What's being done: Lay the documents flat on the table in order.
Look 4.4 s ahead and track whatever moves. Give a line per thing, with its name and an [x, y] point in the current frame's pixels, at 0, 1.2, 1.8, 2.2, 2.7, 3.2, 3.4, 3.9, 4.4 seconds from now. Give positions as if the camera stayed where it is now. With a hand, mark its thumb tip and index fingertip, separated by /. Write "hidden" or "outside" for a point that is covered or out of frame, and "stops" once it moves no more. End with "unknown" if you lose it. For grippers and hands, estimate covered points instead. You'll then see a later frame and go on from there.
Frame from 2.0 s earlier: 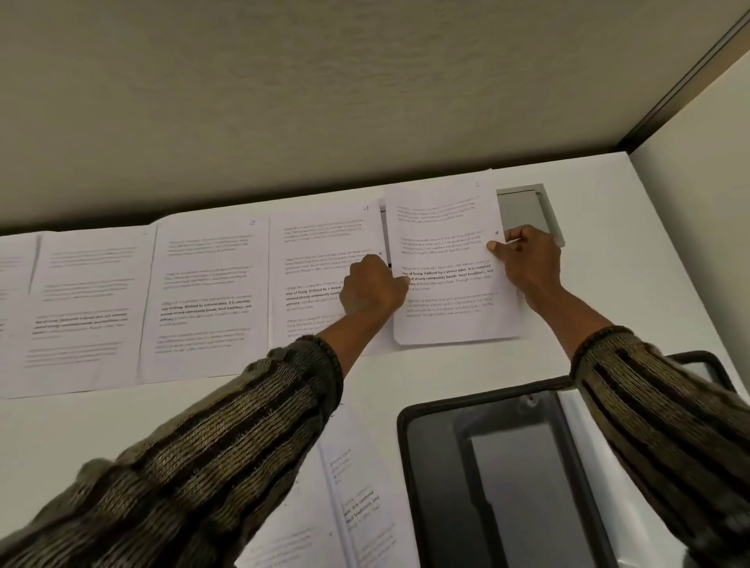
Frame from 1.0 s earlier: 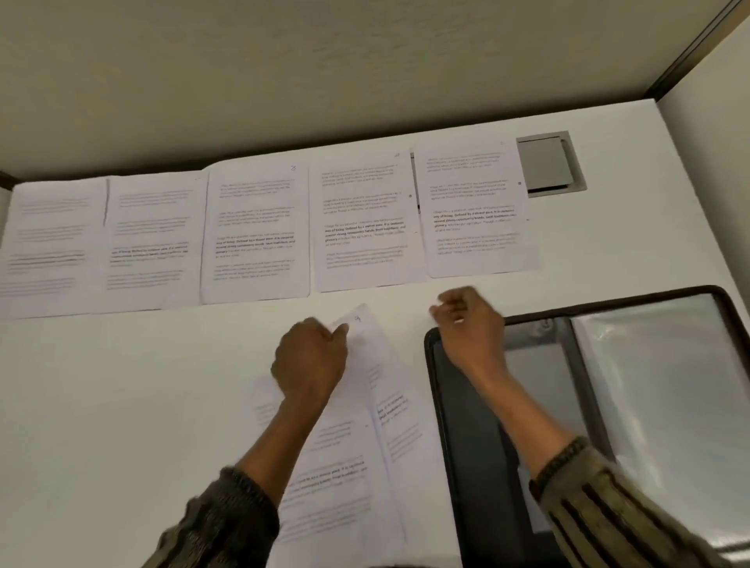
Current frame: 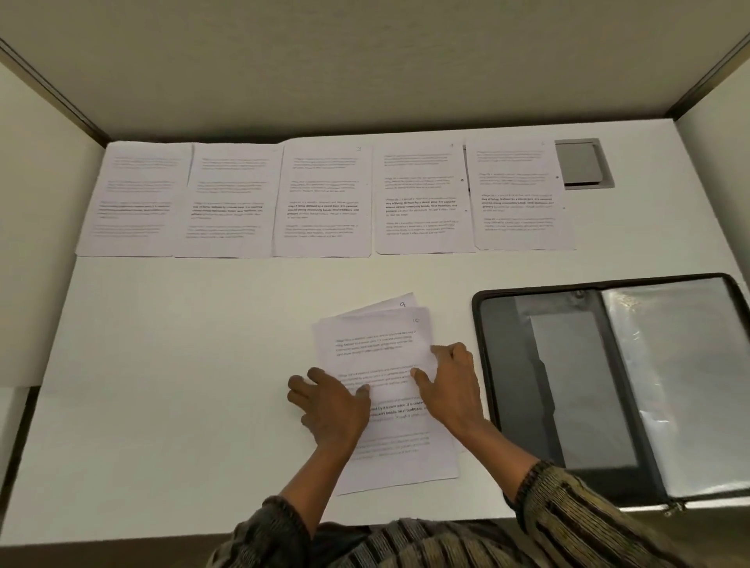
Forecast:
printed sheet numbered 6: hidden hidden hidden hidden hidden hidden hidden [420, 402] [421, 384]
printed sheet numbered 10: [384, 396] [381, 392] [378, 395] [374, 399] [376, 399] [375, 398] [376, 399] [367, 397] [370, 401]
left hand: [367, 385]/[320, 378] [403, 361]/[366, 377] [405, 355]/[392, 368] [382, 360]/[377, 385] [390, 353]/[390, 365] [382, 356]/[384, 360] [387, 352]/[383, 378] [402, 351]/[389, 372] [379, 354]/[366, 351]
right hand: [415, 368]/[433, 347] [418, 365]/[427, 360] [409, 391]/[418, 361] [424, 377]/[437, 346] [428, 368]/[434, 389] [429, 376]/[430, 388] [415, 379]/[429, 389] [415, 378]/[429, 387] [442, 354]/[453, 364]

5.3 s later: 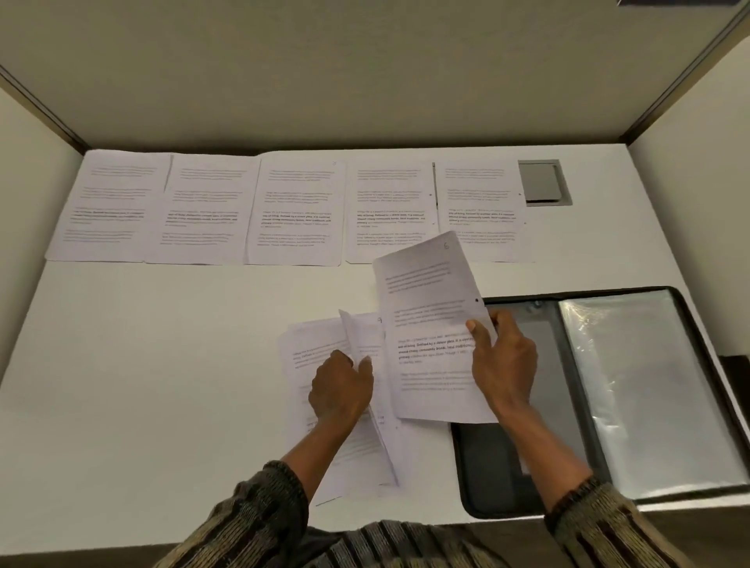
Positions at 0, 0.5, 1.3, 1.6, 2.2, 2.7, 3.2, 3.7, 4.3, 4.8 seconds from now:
printed sheet numbered 6: [434, 330] [511, 284] [576, 203] [574, 206] stops
left hand: [365, 356]/[350, 368] [434, 311]/[408, 328] [541, 206]/[527, 208] [538, 211]/[527, 206] [546, 208]/[529, 204] [489, 253]/[473, 262] [341, 352]/[333, 370] [348, 417]/[325, 417] [340, 416]/[332, 412] [330, 417]/[323, 408]
right hand: [474, 322]/[483, 324] [557, 279]/[561, 282] [602, 198]/[619, 198] [597, 199]/[613, 199] [602, 201]/[630, 196] [533, 228]/[541, 214] [410, 346]/[415, 341] [399, 411]/[404, 400] [348, 426]/[358, 420] [366, 400]/[405, 381]

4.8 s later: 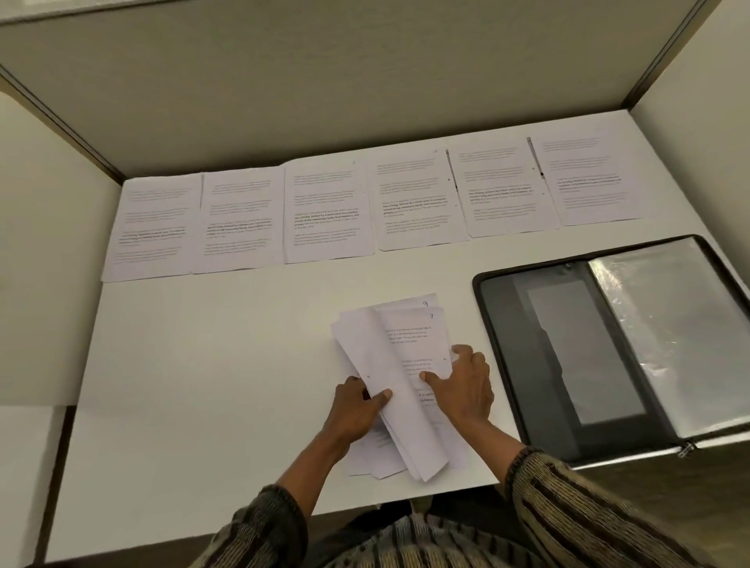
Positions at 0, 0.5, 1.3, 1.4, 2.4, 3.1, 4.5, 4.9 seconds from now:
printed sheet numbered 7: [416, 375] [422, 387] [470, 289] [463, 286] [250, 360] [158, 347] [132, 346] [133, 349]
printed sheet numbered 10: [384, 389] [384, 393] [398, 387] [404, 387] [411, 365] stops
left hand: [391, 391]/[381, 386] [382, 388]/[375, 392] [432, 374]/[404, 403] [420, 363]/[401, 408] [213, 361]/[200, 377] [118, 354]/[97, 353] [144, 364]/[125, 348] [243, 375]/[234, 353]
right hand: [421, 373]/[455, 352] [446, 373]/[454, 374] [520, 264]/[527, 265] [511, 260]/[519, 260] [284, 354]/[292, 337] [180, 343]/[202, 316] [193, 369]/[192, 340] [288, 397]/[283, 369]

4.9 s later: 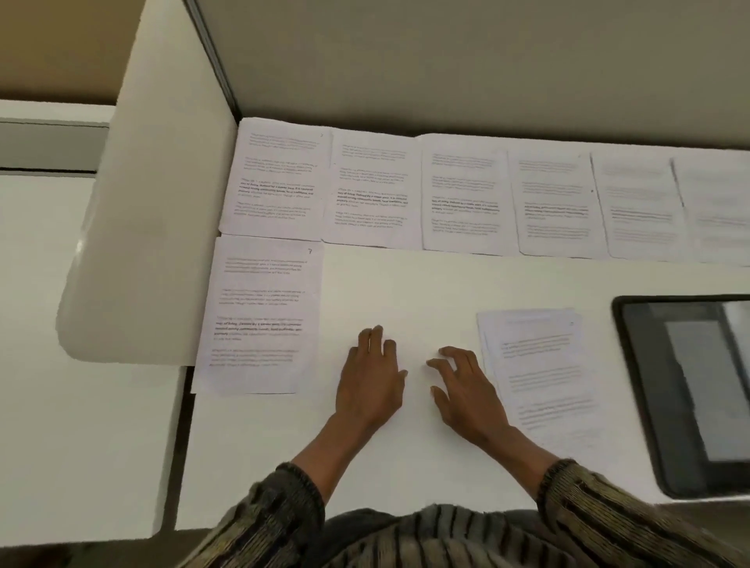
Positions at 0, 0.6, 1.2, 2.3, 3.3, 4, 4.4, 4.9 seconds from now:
printed sheet numbered 8: hidden hidden hidden [566, 383] [646, 384] [663, 291] [484, 325] [395, 331]
printed sheet numbered 10: [548, 396] [537, 396] [538, 394] [523, 403] [541, 403] [569, 397] stops
left hand: [400, 367]/[384, 340] [540, 423]/[518, 360] [530, 433]/[513, 368] [552, 392]/[542, 394] [562, 393]/[568, 410] [582, 355]/[571, 400] [456, 360]/[438, 370] [359, 344]/[344, 347]
right hand: [432, 394]/[429, 363] [565, 403]/[582, 372] [588, 394]/[615, 368] [592, 401]/[617, 381] [704, 371]/[715, 378] outside/[749, 304] [538, 328]/[539, 327] [427, 340]/[442, 339]

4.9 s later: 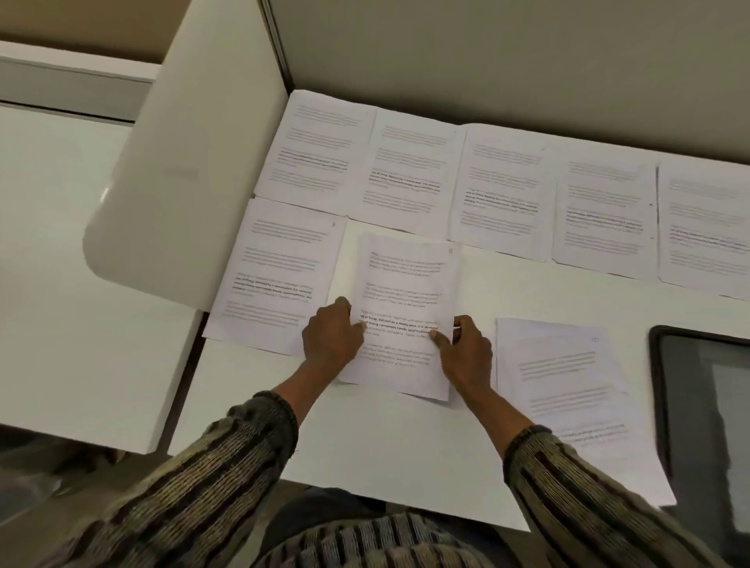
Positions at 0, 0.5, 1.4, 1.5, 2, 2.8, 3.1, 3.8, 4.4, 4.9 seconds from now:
printed sheet numbered 8: [402, 316] [399, 311] [384, 302] stops
printed sheet numbered 9: [510, 369] [510, 369] [510, 369] [510, 369] [510, 369] [510, 369] [510, 369] [526, 393] [517, 367] [485, 331]
printed sheet numbered 10: [580, 416] [580, 416] [580, 416] [580, 416] [580, 416] [562, 418] [566, 419] [627, 387] [625, 383] [606, 359]
left hand: [362, 321]/[346, 321] [388, 355]/[369, 299] [365, 336]/[358, 295] [363, 337]/[357, 297] [377, 351]/[371, 330] [538, 435]/[522, 379] [537, 457]/[522, 378] [500, 427]/[496, 353] [561, 415]/[527, 341] [524, 377]/[498, 306]
right hand: [431, 330]/[448, 332] [411, 353]/[433, 311] [402, 343]/[422, 297] [401, 342]/[421, 298] [441, 362]/[451, 333] [598, 413]/[644, 396] [601, 417]/[644, 395] [675, 392]/[693, 395] [664, 386]/[687, 383] [650, 358]/[675, 353]

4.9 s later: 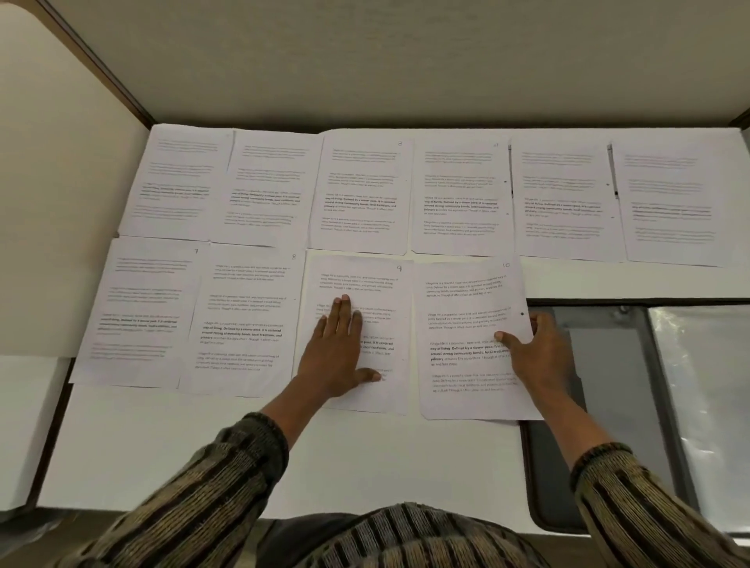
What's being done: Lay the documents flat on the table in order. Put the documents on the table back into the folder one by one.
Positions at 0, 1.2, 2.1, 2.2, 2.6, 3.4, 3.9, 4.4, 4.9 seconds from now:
printed sheet numbered 9: [355, 331] [352, 327] [369, 322] stops
printed sheet numbered 10: [475, 340] [464, 334] [455, 327] stops
printed sheet numbered 1: [177, 182] [177, 182] [177, 182] [177, 182] [177, 182] [174, 183] [174, 181] [108, 106] [242, 206]
left hand: [382, 372]/[353, 305] [377, 359]/[355, 299] [244, 321]/[221, 309] [210, 310]/[191, 311] [132, 239]/[115, 240] [186, 215]/[158, 194] [184, 213]/[158, 192] [125, 157]/[73, 140] [171, 153]/[166, 133]
right hand: [498, 333]/[522, 325] [451, 358]/[478, 320] [337, 321]/[341, 294] [317, 312]/[322, 285] [214, 252]/[222, 229] [197, 158]/[217, 125] [204, 123]/[205, 105] [134, 67]/[136, 74] [275, 132]/[269, 133]

